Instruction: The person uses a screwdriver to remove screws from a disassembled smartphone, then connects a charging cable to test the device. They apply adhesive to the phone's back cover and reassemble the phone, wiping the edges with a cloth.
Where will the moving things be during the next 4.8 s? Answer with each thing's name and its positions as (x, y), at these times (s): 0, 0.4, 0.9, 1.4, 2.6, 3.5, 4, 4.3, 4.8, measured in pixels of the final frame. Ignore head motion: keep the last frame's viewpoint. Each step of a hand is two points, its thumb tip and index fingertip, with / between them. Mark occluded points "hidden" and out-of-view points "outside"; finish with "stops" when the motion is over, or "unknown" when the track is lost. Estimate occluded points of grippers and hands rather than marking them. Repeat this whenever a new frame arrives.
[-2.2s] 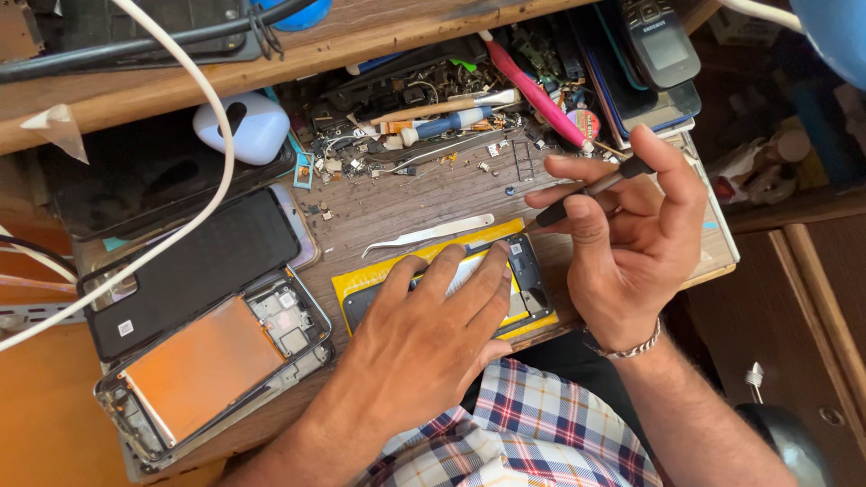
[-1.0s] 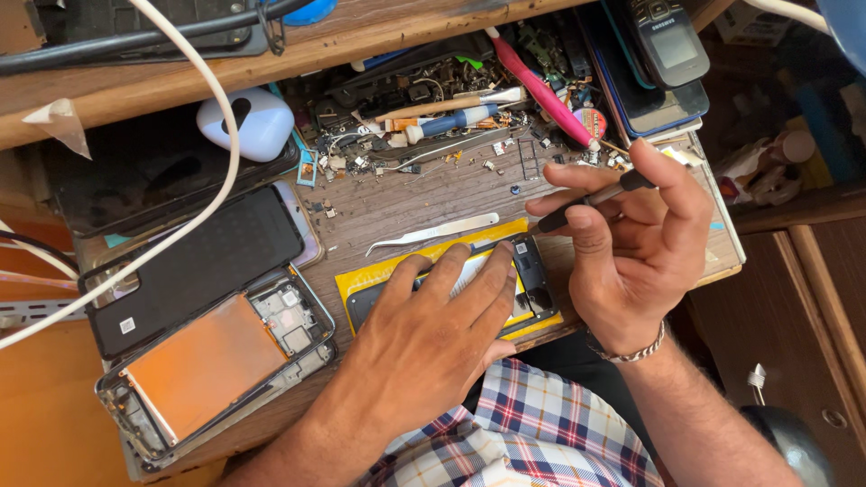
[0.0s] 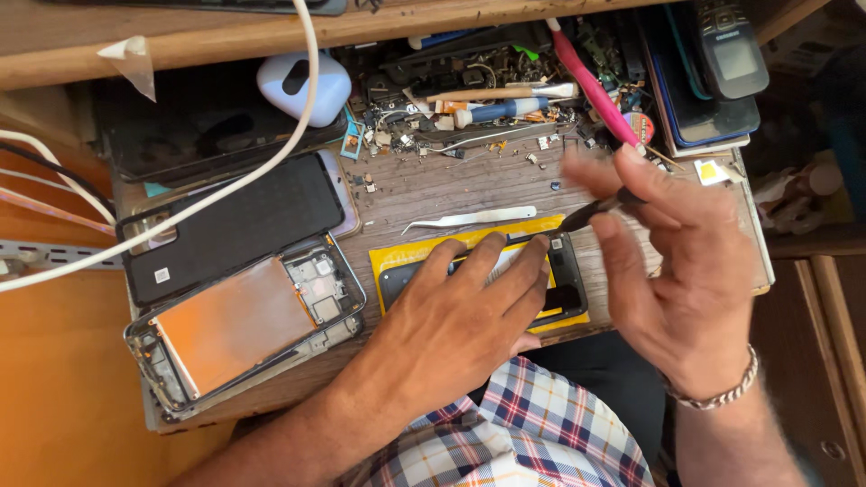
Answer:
black precision screwdriver: (595, 210) (616, 194) (596, 210) (612, 202) (601, 152) (510, 160) (485, 158) (543, 154) (533, 150)
blue-edged smartphone: (484, 284) (484, 282) (485, 281) (486, 284) (490, 286) (486, 295) (470, 294) (497, 301) (492, 286)
left hand: (528, 350)/(533, 286) (530, 345)/(533, 277) (528, 344)/(531, 277) (529, 346)/(532, 275) (524, 324)/(535, 279) (530, 339)/(538, 295) (534, 298)/(542, 278) (534, 358)/(536, 292) (535, 354)/(536, 285)
right hand: (596, 223)/(629, 172) (573, 216)/(653, 141) (578, 226)/(628, 163) (570, 214)/(650, 151) (606, 170)/(573, 132) (502, 175)/(506, 165) (491, 176)/(497, 163) (528, 179)/(528, 165) (516, 166)/(512, 150)

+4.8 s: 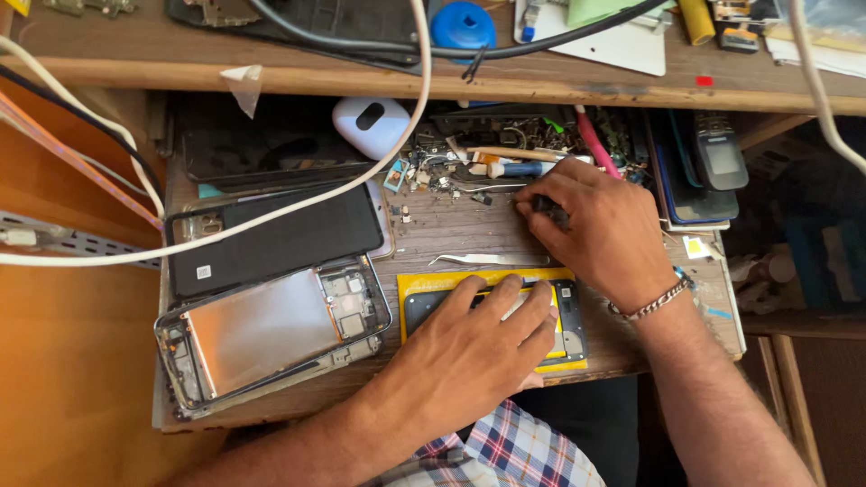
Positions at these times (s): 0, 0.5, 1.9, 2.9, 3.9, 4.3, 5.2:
black precision screwdriver: (547, 207) (532, 202) (591, 342) (698, 337) (656, 340) (643, 331) (619, 327)
blue-edged smartphone: (498, 322) (499, 326) (493, 314) stops
left hand: (531, 390)/(539, 325) (534, 364)/(543, 328) (523, 344)/(537, 309) (531, 354)/(554, 320) (532, 357)/(552, 324) (527, 357)/(551, 324) (526, 352)/(552, 323)
right hand: (530, 218)/(528, 204) (511, 208)/(535, 206) (604, 340)/(575, 323) (673, 335)/(739, 313) (629, 345)/(686, 303) (619, 331)/(659, 275) (605, 328)/(629, 281)

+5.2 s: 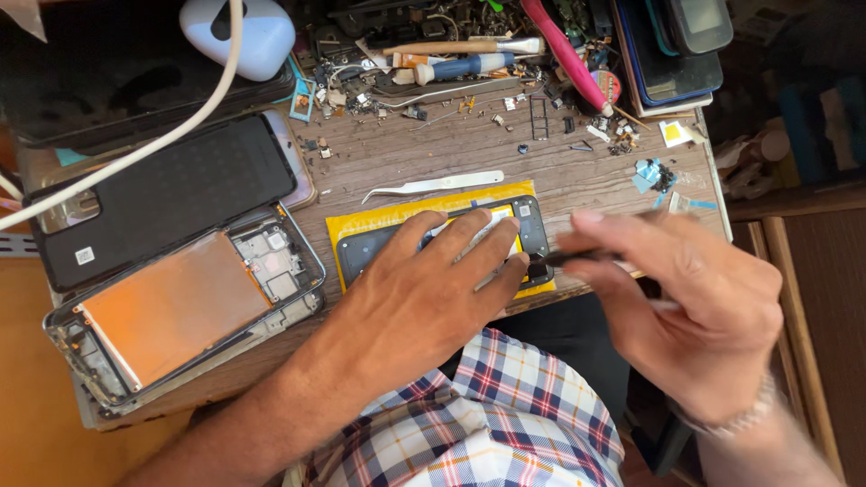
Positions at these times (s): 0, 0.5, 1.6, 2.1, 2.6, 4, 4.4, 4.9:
black precision screwdriver: (582, 256) (579, 248) (595, 254) (593, 259) (408, 152) (434, 167) stops
blue-edged smartphone: (447, 252) (446, 250) (448, 252) (451, 255) (452, 279) (428, 302) (441, 312) (561, 197)
left hand: (484, 296)/(511, 259) (484, 298)/(510, 261) (487, 296)/(514, 259) (492, 308)/(514, 272) (491, 321)/(519, 281) (426, 381)/(417, 255) (453, 407)/(434, 275) unknown
right hand: (569, 258)/(588, 200) (558, 276)/(596, 207) (544, 265)/(601, 200) (554, 265)/(587, 208) (477, 176)/(405, 129) (462, 326)/(449, 237) (493, 269)/(463, 224) (578, 191)/(559, 150)

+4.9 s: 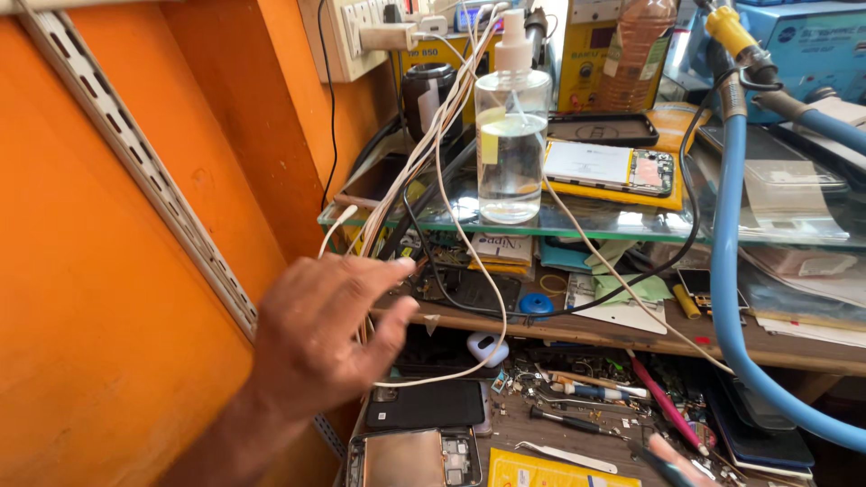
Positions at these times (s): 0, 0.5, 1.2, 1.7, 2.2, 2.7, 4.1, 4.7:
blue-edged smartphone: (673, 472) outside outside outside outside (627, 451) outside outside
white charging cable: hidden hidden (368, 307) (357, 310) (369, 308) (379, 302) (430, 415) (424, 421)
left hand: (412, 299)/(403, 263) (275, 307)/(276, 305) (372, 329)/(367, 327) (341, 314)/(361, 311) (377, 314)/(374, 300) (380, 312)/(371, 307) outside outside
right hand: (687, 471)/(665, 432) (701, 481)/(687, 442) (697, 482)/(687, 453) (694, 485)/(687, 464) (685, 486)/(680, 471) outside/(593, 485) outside outside

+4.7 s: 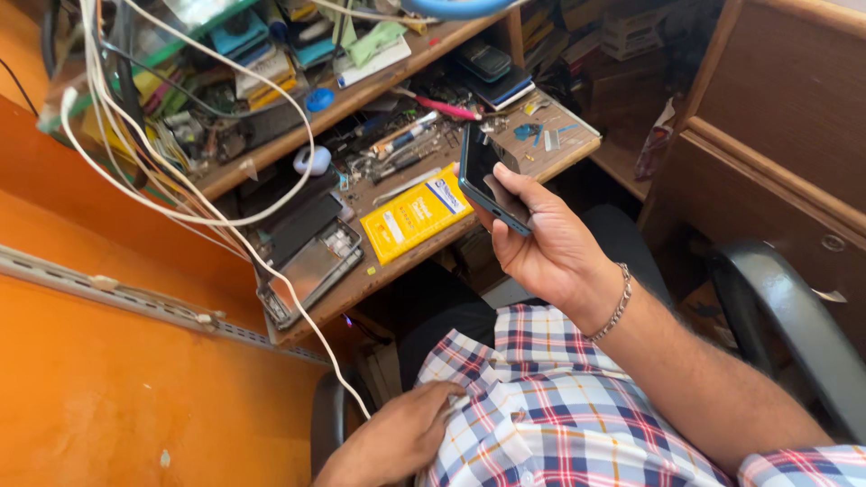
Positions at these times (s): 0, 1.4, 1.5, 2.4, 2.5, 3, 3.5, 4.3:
blue-edged smartphone: (492, 180) (485, 182) (484, 178) (434, 221) (431, 226) (390, 223) (387, 216) (325, 223)
yellow Meetoo packet: (415, 214) (415, 214) (415, 214) (415, 214) (415, 214) (415, 214) (415, 214) (429, 195)
white charging cable: (277, 275) (259, 287) (262, 286) (279, 273) (277, 275) (276, 272) (267, 271) (250, 258)
left hand: (444, 417)/(460, 388) (411, 288)/(414, 263) (414, 292)/(417, 266) (363, 259)/(454, 261) (365, 261)/(452, 264) (338, 263)/(425, 264) (329, 266)/(418, 257) (286, 272)/(374, 255)
right hand: (508, 167)/(486, 178) (455, 237)/(455, 207) (452, 240)/(456, 205) (422, 282)/(426, 247) (420, 288)/(425, 256) (434, 252)/(411, 237) (436, 238)/(416, 231) (441, 211)/(443, 150)

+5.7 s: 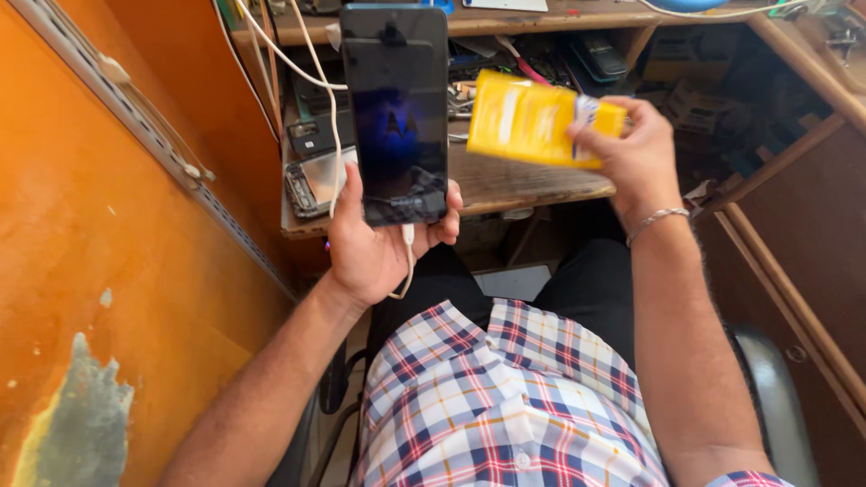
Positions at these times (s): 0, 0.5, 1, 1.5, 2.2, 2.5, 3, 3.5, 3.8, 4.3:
blue-edged smartphone: (398, 116) (393, 121) (385, 164) (366, 185) (376, 134) (388, 150) (416, 178) (416, 171) (417, 164) (424, 182)
yellow Meetoo packet: (545, 122) (534, 6) outside hidden hidden hidden hidden hidden hidden hidden
white charging cable: (336, 142) (331, 124) (288, 3) (290, 26) (312, 132) (307, 154) (314, 161) (324, 168) (319, 147) (313, 142)
left hand: (340, 159)/(442, 180) (336, 152)/(437, 164) (329, 190)/(429, 185) (306, 205)/(395, 191) (315, 190)/(418, 200) (324, 198)/(420, 211) (344, 213)/(444, 226) (348, 208)/(449, 220) (345, 206)/(447, 215) (350, 210)/(457, 227)
right hand: (576, 123)/(598, 98) (580, 46)/(570, 39) outside outside (501, 62)/(500, 27) (452, 193)/(423, 167) (454, 215)/(439, 174) (458, 214)/(446, 174) (459, 211)/(449, 171) (469, 216)/(454, 184)

